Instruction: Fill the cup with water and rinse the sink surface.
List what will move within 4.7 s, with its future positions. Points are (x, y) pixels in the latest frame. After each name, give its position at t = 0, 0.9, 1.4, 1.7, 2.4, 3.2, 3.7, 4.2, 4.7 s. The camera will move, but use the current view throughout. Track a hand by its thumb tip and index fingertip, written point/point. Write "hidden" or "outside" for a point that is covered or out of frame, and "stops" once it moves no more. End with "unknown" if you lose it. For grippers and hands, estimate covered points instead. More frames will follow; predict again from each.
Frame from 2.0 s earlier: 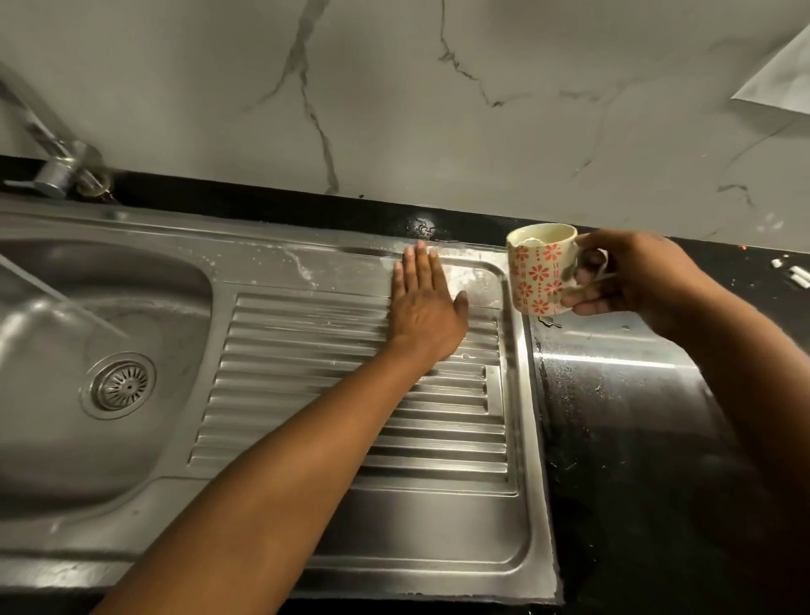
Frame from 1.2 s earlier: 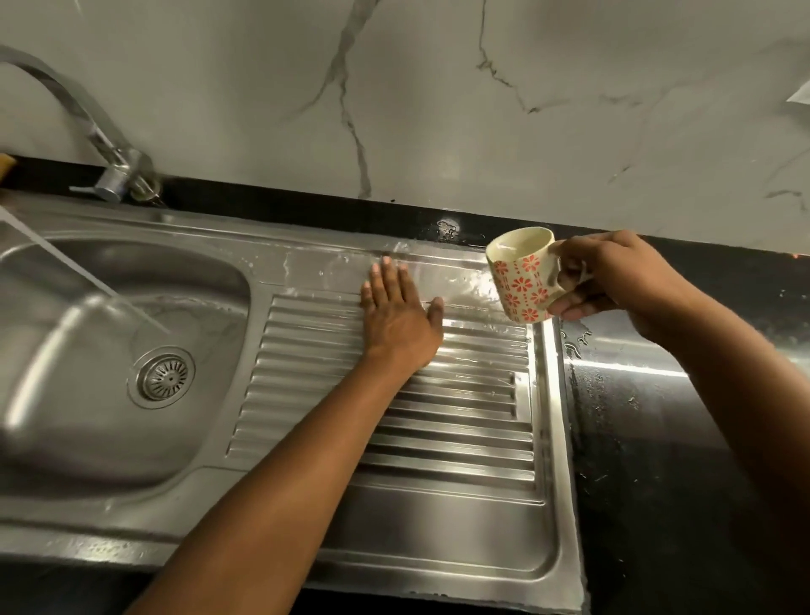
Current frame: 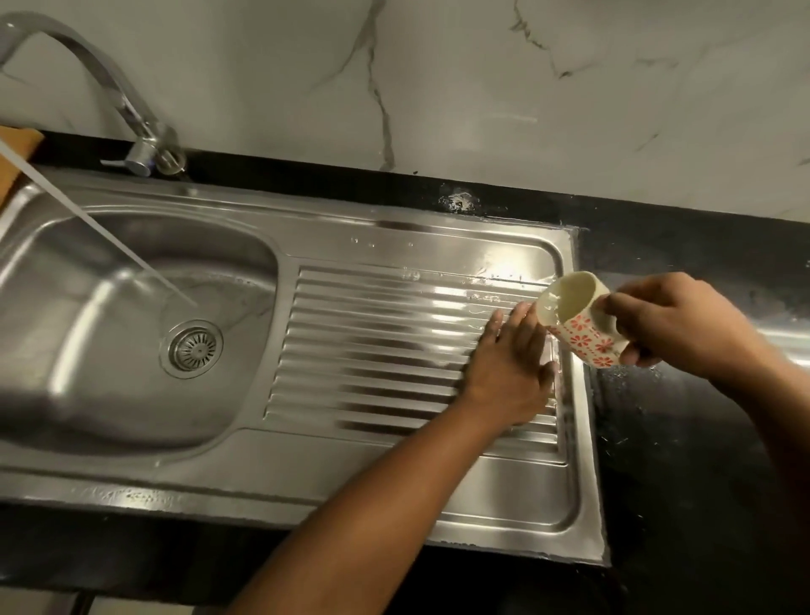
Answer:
cream mug with red flower pattern: (582, 318) (597, 336) (570, 340) (589, 347) (492, 335) (608, 358) (607, 360) (546, 308) (533, 272)
left hand: (549, 364)/(530, 322) (558, 379)/(529, 331) (383, 339)/(347, 300) (544, 386)/(518, 341) (384, 365)/(357, 323) (396, 363)/(358, 325) (543, 361)/(533, 315) (350, 294)/(308, 264) (484, 298)/(473, 256)
right hand: (606, 295)/(595, 312) (641, 321)/(626, 347) (613, 320)/(609, 358) (635, 333)/(623, 364) (507, 318)/(513, 349) (657, 349)/(643, 373) (652, 347)/(647, 380) (585, 290)/(571, 319) (539, 247)/(543, 268)

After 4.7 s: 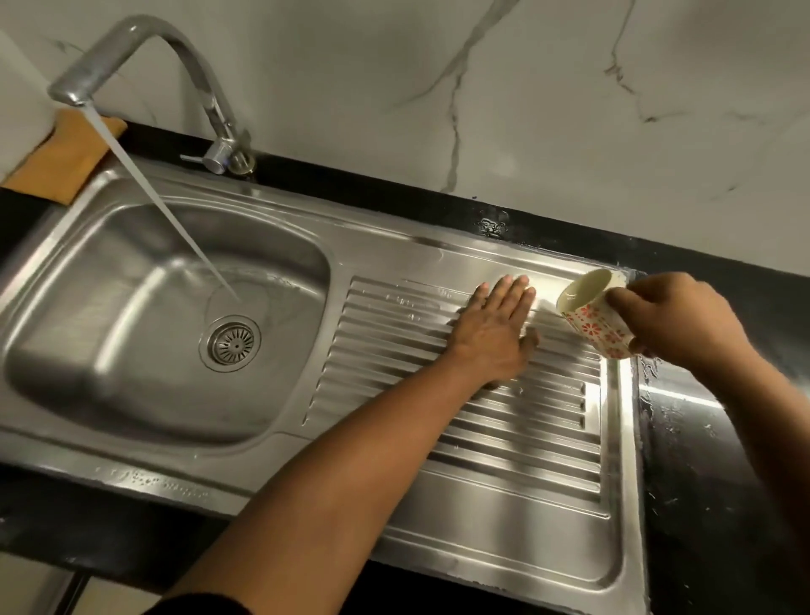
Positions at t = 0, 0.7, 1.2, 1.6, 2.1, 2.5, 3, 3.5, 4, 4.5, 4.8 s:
cream mug with red flower pattern: (597, 312) (529, 266) (451, 226) (480, 246) (681, 350) (634, 339) (665, 439) (501, 447) (576, 567) (274, 597) (328, 561)
left hand: (535, 330)/(526, 286) (473, 287)/(457, 241) (360, 240)/(333, 205) (411, 275)/(379, 239) (591, 372)/(591, 327) (534, 326)/(522, 282) (492, 414)/(484, 362) (413, 451)/(410, 395) (306, 542)/(313, 471) (270, 613)/(285, 523) (197, 550)/(195, 475)
right hand: (608, 288)/(608, 309) (560, 234)/(556, 255) (448, 205)/(464, 213) (507, 217)/(508, 237) (689, 325)/(694, 346) (646, 321)/(655, 348) (678, 418)/(689, 454) (516, 445)/(546, 480) (590, 563)/(610, 602) (248, 607)/outside (333, 570)/(356, 609)

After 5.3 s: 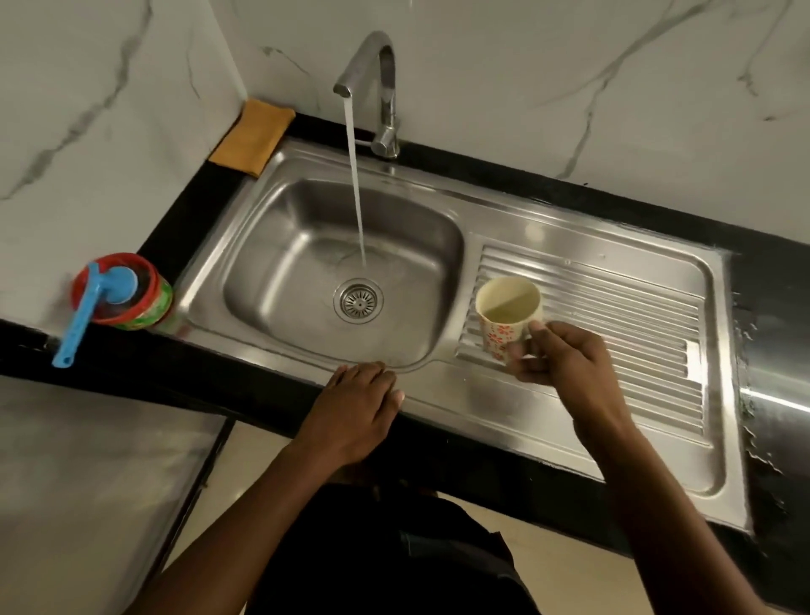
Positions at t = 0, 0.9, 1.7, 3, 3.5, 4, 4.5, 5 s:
cream mug with red flower pattern: (509, 314) (337, 149) (333, 132) (337, 135) (338, 138) (337, 137) (357, 187) (473, 342)
left hand: (398, 391)/(397, 372) (299, 243)/(309, 243) (289, 216)/(299, 210) (287, 214)/(299, 207) (280, 215)/(292, 209) (275, 215)/(288, 209) (294, 262)/(306, 254) (392, 421)/(402, 383)
right hand: (535, 326)/(519, 345) (355, 159)/(341, 162) (354, 144)/(342, 146) (356, 144)/(348, 147) (356, 146)/(350, 149) (355, 145)/(348, 148) (385, 193)/(369, 195) (507, 344)/(492, 365)

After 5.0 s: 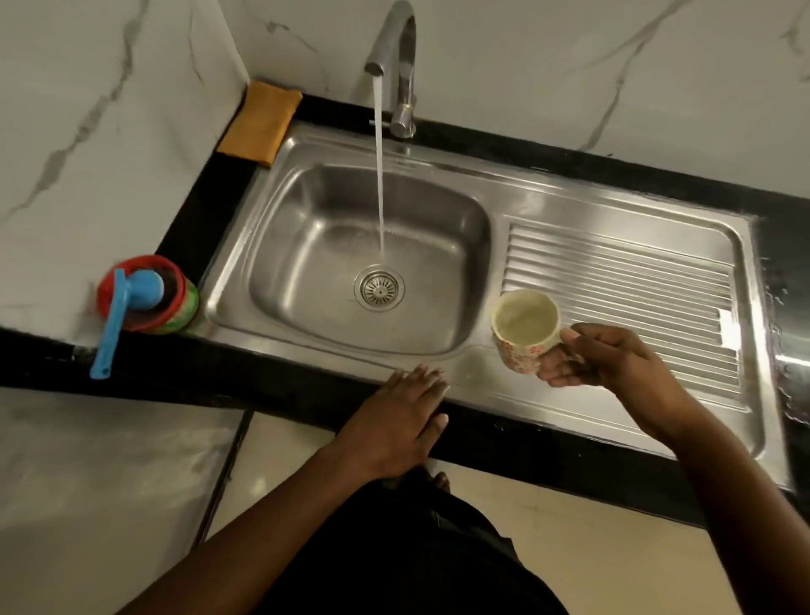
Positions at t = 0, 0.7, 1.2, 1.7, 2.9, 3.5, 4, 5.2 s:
cream mug with red flower pattern: (526, 330) (480, 358) (476, 366) (389, 334) (300, 285) (245, 273) (227, 263) (289, 232)
left hand: (445, 412)/(447, 373) (423, 408)/(409, 358) (408, 417)/(398, 364) (327, 386)/(308, 342) (272, 320)/(237, 290) (267, 337)/(240, 299) (259, 325)/(239, 292) (268, 258)/(256, 215)
right hand: (567, 330)/(546, 350) (517, 355)/(507, 376) (501, 359)/(502, 384) (416, 322)/(417, 347) (313, 270)/(320, 296) (259, 259)/(271, 283) (231, 248)/(250, 269) (300, 217)/(303, 237)

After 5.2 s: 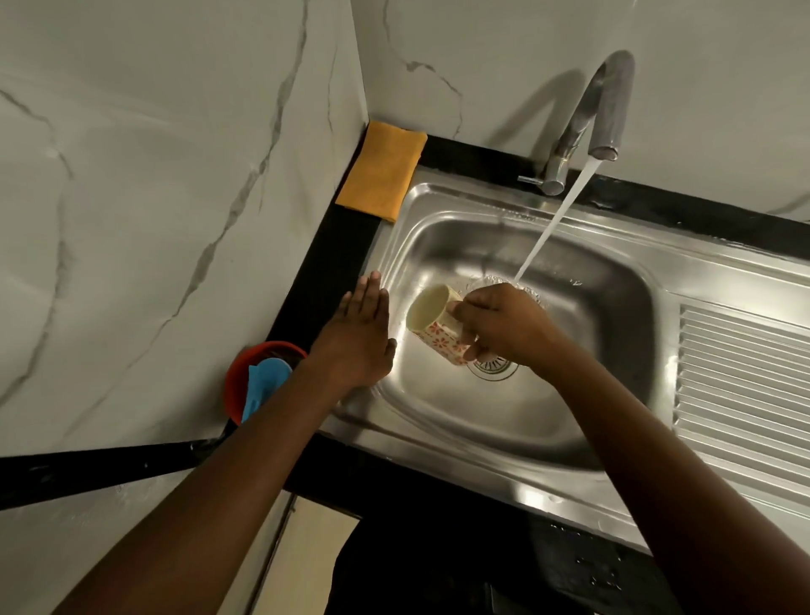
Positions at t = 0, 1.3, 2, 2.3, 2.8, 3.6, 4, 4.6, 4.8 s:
cream mug with red flower pattern: (442, 323) (488, 253) (557, 262) (538, 305) (536, 258) (595, 225) (636, 283) (592, 309) (563, 338)
left hand: (393, 333)/(381, 281) (449, 255)/(446, 201) (515, 264)/(535, 212) (501, 265)/(525, 218) (481, 268)/(511, 215) (506, 259)/(546, 223) (472, 270)/(513, 226) (413, 310)/(428, 269) (401, 332)/(414, 299)
right hand: (455, 306)/(459, 331) (497, 258)/(476, 268) (574, 260)/(557, 268) (559, 311)/(537, 317) (556, 285)/(537, 287) (610, 219)/(599, 228) (655, 257)/(639, 272) (619, 315)/(601, 317) (580, 333)/(567, 342)

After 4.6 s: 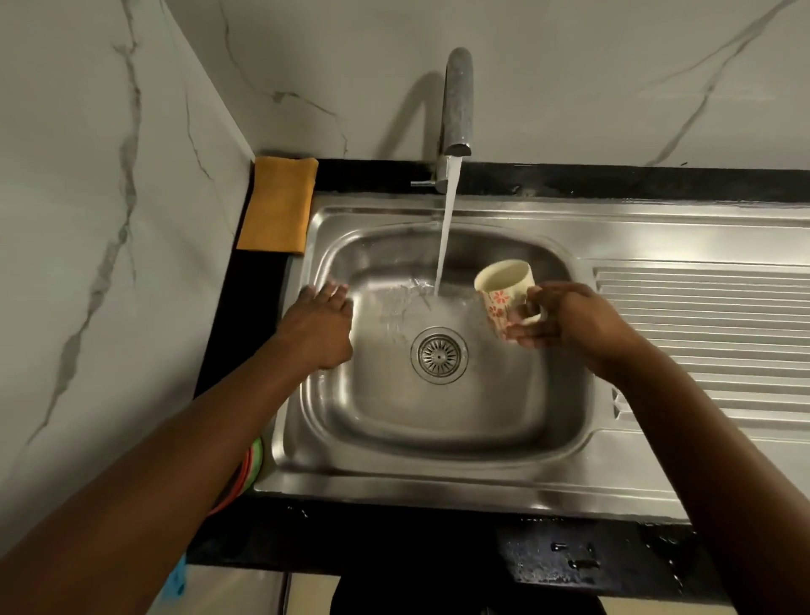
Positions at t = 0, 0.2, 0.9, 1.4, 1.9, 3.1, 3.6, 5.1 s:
cream mug with red flower pattern: (506, 295) (488, 330) (453, 358) (451, 268) (467, 341) (607, 378) (636, 371) (514, 344)
left hand: (341, 338)/(349, 292) (333, 364)/(342, 326) (319, 415)/(314, 409) (367, 433)/(344, 437) (398, 434)/(395, 408) (573, 421)/(573, 433) (583, 368)/(606, 382) (503, 340)/(499, 321)
right hand: (531, 295)/(516, 301) (501, 321)/(493, 333) (474, 353)/(461, 360) (477, 274)/(465, 290) (498, 339)/(486, 352) (621, 378)/(630, 386) (639, 360)/(676, 376) (554, 339)/(551, 376)

